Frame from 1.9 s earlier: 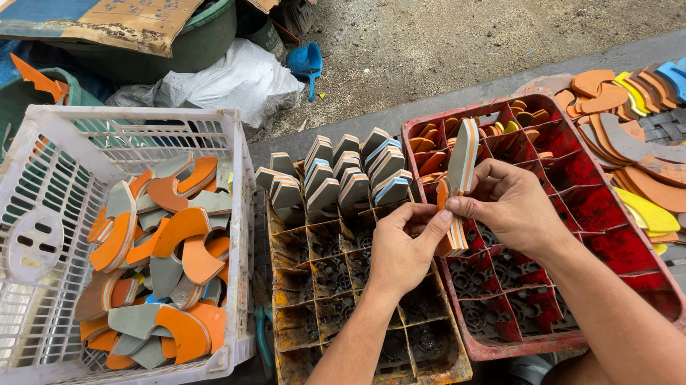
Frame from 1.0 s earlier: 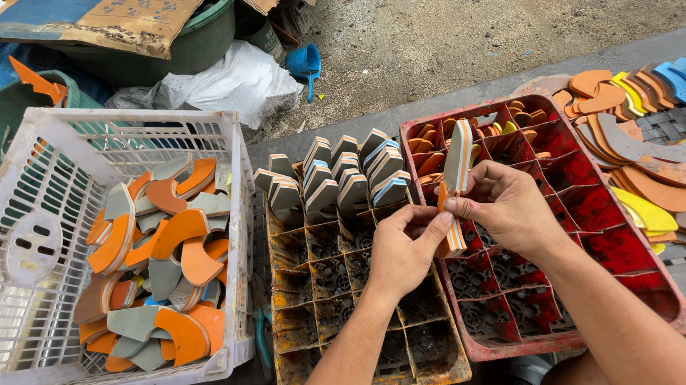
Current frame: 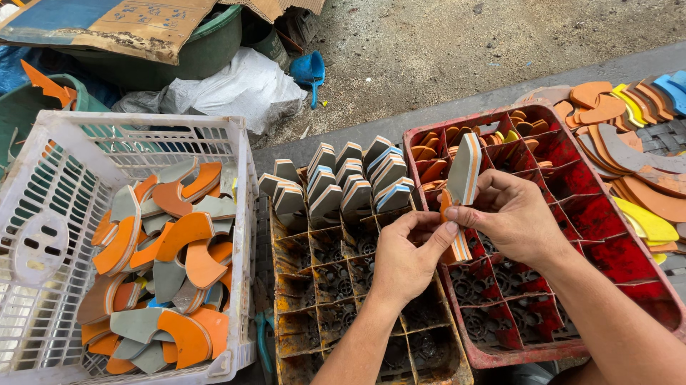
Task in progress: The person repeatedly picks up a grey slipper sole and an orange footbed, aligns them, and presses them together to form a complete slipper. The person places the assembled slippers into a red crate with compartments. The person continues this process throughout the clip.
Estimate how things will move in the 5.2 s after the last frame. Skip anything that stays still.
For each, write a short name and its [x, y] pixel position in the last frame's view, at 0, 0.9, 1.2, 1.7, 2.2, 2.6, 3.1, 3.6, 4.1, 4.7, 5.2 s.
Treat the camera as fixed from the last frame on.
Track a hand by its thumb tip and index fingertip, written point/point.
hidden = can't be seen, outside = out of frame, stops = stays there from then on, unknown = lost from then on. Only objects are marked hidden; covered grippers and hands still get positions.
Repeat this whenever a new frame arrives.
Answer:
grey and orange layered foam piece: [458, 200] [487, 185] [491, 189] [492, 194] [484, 200] [454, 232] [481, 258] [476, 271] [466, 212] [497, 209] [484, 206]
left hand: [455, 225]/[447, 221] [462, 236]/[446, 211] [462, 241]/[454, 219] [454, 242]/[468, 225] [451, 237]/[474, 226] [437, 216]/[472, 262] [462, 237]/[497, 270] [476, 264]/[491, 287] [438, 223]/[463, 227] [496, 271]/[498, 241] [496, 271]/[494, 234]
right hand: [452, 212]/[463, 203] [480, 203]/[475, 185] [477, 211]/[474, 191] [480, 220]/[463, 184] [465, 217]/[458, 204] [496, 229]/[447, 220] [536, 208]/[458, 220] [505, 229]/[465, 246] [541, 173]/[470, 176] [528, 164]/[490, 153] [485, 223]/[459, 176]

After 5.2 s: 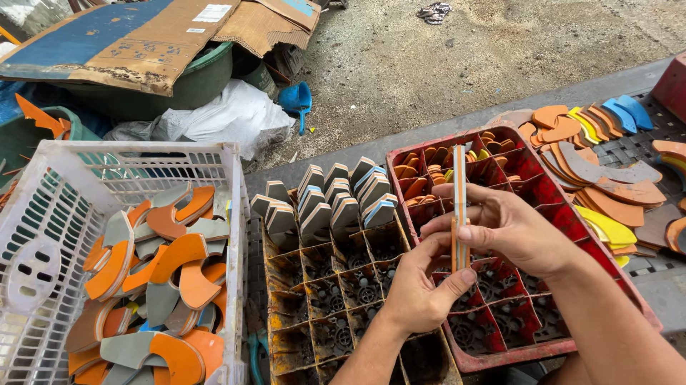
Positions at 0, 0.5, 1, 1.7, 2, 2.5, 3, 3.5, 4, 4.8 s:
grey and orange layered foam piece: [460, 214] [454, 209] [443, 204] [466, 249] [462, 268] [453, 271] [461, 257] [447, 230] [120, 293] [143, 330]
left hand: [473, 273]/[471, 240] [469, 269]/[469, 238] [413, 226]/[450, 216] [443, 247]/[468, 266] [450, 250]/[474, 272] [452, 258]/[468, 271] [446, 251]/[472, 269] [424, 223]/[454, 238] [356, 209]/[383, 214] [450, 248]/[439, 261]
right hand: [460, 229]/[437, 188] [453, 219]/[440, 179] [458, 208]/[470, 194] [503, 179]/[445, 218] [504, 218]/[437, 240] [470, 228]/[439, 250] [500, 196]/[445, 239] [498, 173]/[465, 184] [525, 153]/[528, 158] [508, 170]/[516, 165]

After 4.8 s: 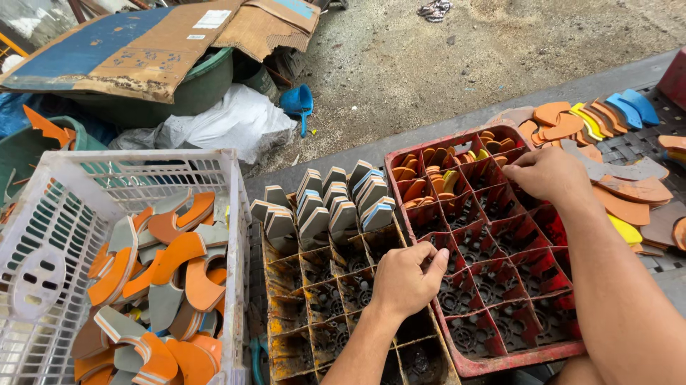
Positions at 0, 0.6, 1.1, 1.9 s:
right hand: [507, 172]/[515, 166] [460, 174]/[457, 167] [446, 187]/[446, 177] [455, 181]/[452, 176]

